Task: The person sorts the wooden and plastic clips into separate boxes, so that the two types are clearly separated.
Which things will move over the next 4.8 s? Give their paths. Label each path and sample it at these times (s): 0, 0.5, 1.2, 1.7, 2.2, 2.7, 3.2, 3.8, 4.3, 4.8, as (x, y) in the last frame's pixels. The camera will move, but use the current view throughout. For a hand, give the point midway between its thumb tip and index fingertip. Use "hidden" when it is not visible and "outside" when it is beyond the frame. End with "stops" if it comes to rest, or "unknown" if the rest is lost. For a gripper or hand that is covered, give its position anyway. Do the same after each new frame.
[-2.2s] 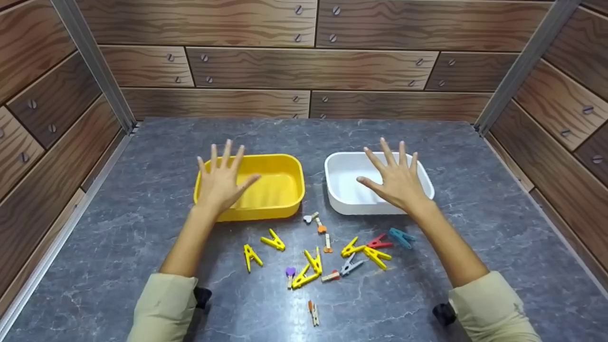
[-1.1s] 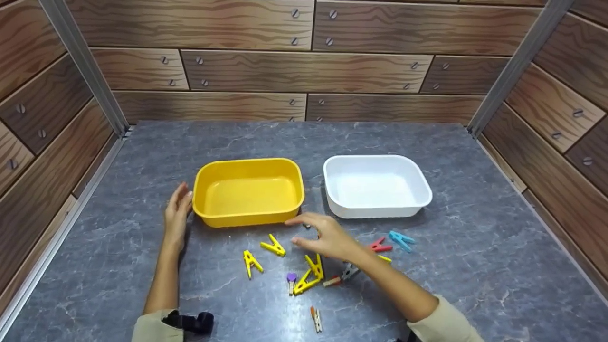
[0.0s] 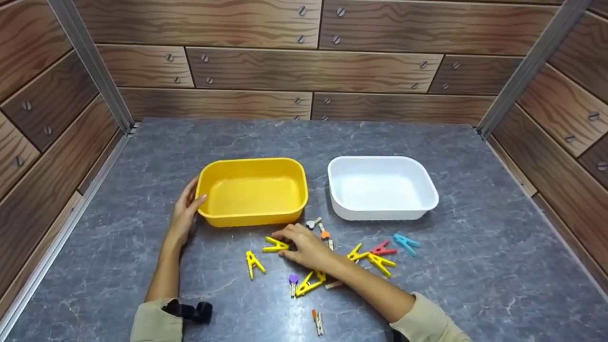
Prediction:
yellow plastic clip: (277, 246) (278, 247) (275, 244) (277, 230) (282, 206) (283, 198) (283, 199) (284, 199) (285, 202) (280, 209)
right hand: (285, 247) (288, 248) (285, 244) (286, 233) (290, 210) (292, 201) stops

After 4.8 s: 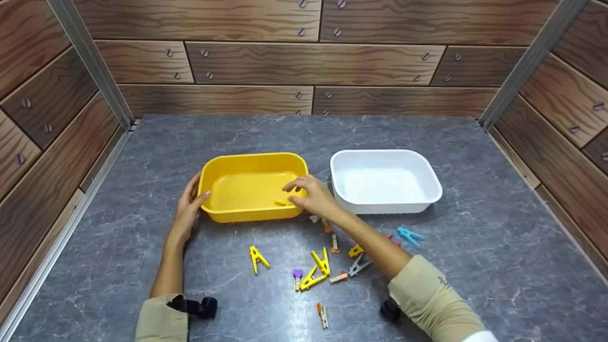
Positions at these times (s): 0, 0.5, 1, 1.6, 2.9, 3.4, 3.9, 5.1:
yellow plastic clip: (257, 258) (257, 258) (257, 258) (254, 260) (260, 246) (269, 226) (278, 205) (285, 190)
right hand: (295, 198) (285, 202) (264, 245) (268, 256) (273, 247) (281, 230) (289, 209) (296, 194)

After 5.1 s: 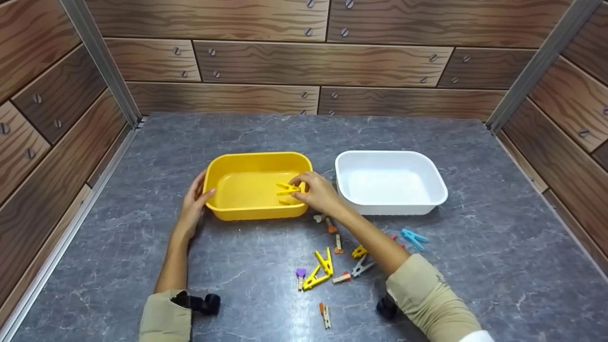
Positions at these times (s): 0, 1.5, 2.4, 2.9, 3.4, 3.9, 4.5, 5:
yellow plastic clip: (326, 263) (326, 263) (326, 263) (323, 262) (321, 256) (319, 253) (313, 235) (307, 219)
right hand: (301, 194) (304, 193) (326, 244) (331, 259) (331, 256) (331, 253) (324, 237) (319, 221)

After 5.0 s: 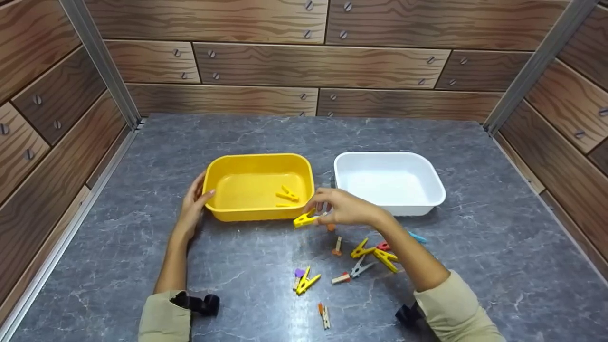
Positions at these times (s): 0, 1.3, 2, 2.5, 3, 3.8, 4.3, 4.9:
yellow plastic clip: (306, 219) (289, 177) (291, 170) (291, 170) (291, 171) (292, 171) (292, 187) (292, 187)
right hand: (318, 222) (301, 182) (303, 175) (303, 176) (303, 176) (303, 176) (304, 176) (309, 181)

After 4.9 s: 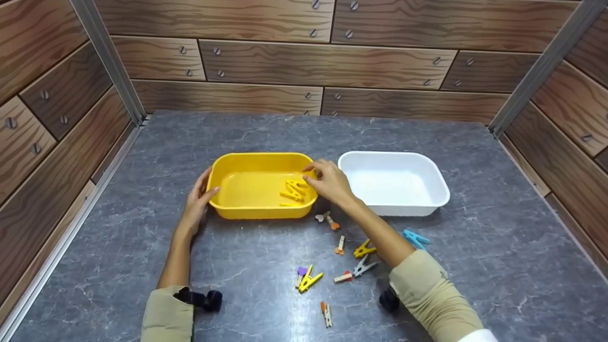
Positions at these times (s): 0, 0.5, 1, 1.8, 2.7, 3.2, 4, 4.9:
yellow plastic clip: (309, 280) (309, 280) (309, 280) (307, 280) (307, 265) (302, 245) (292, 207) (279, 186)
right hand: (313, 179) (312, 204) (321, 270) (321, 276) (320, 262) (317, 242) (308, 210) (293, 190)

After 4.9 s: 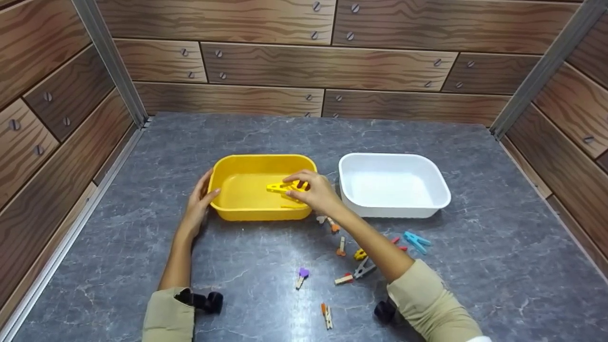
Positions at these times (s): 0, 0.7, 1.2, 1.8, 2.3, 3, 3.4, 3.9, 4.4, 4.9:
yellow plastic clip: (280, 188) (274, 178) (271, 181) (266, 189) (280, 202) stops
right hand: (294, 191) (289, 181) (285, 185) (279, 190) (282, 187) (308, 193) (338, 224) (366, 245) (373, 253) (373, 252)

